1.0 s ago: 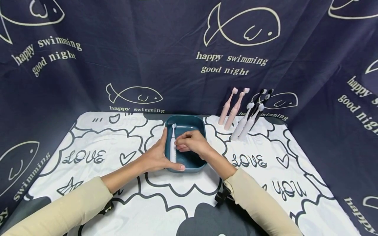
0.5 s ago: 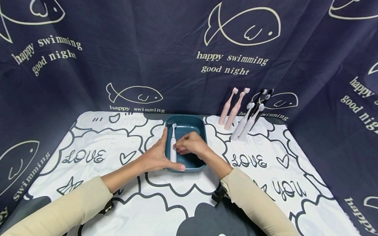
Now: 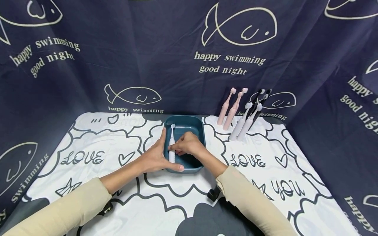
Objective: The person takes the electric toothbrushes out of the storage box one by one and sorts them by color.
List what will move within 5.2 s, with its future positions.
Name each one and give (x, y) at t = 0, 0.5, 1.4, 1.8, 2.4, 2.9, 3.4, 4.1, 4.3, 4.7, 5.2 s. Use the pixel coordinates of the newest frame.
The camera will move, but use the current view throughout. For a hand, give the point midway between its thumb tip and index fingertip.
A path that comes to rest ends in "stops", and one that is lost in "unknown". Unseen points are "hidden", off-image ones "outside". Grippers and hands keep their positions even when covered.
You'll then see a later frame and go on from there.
white electric toothbrush: (172, 144) (173, 144) (174, 142) (178, 137) (183, 135) (187, 133) (190, 130) (204, 121) (214, 117) (227, 118) (237, 123)
right hand: (174, 150) (176, 150) (177, 146) (180, 140) (187, 135) (191, 134) (194, 131) (207, 124) (216, 122) (229, 122) (239, 127)

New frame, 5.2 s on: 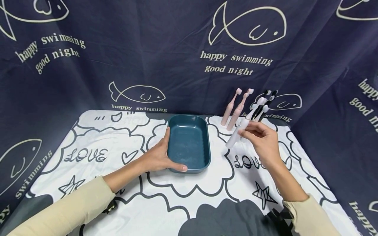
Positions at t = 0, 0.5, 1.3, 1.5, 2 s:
white electric toothbrush: (243, 125) (246, 129) (253, 132) stops
right hand: (244, 128) (248, 132) (255, 134) stops

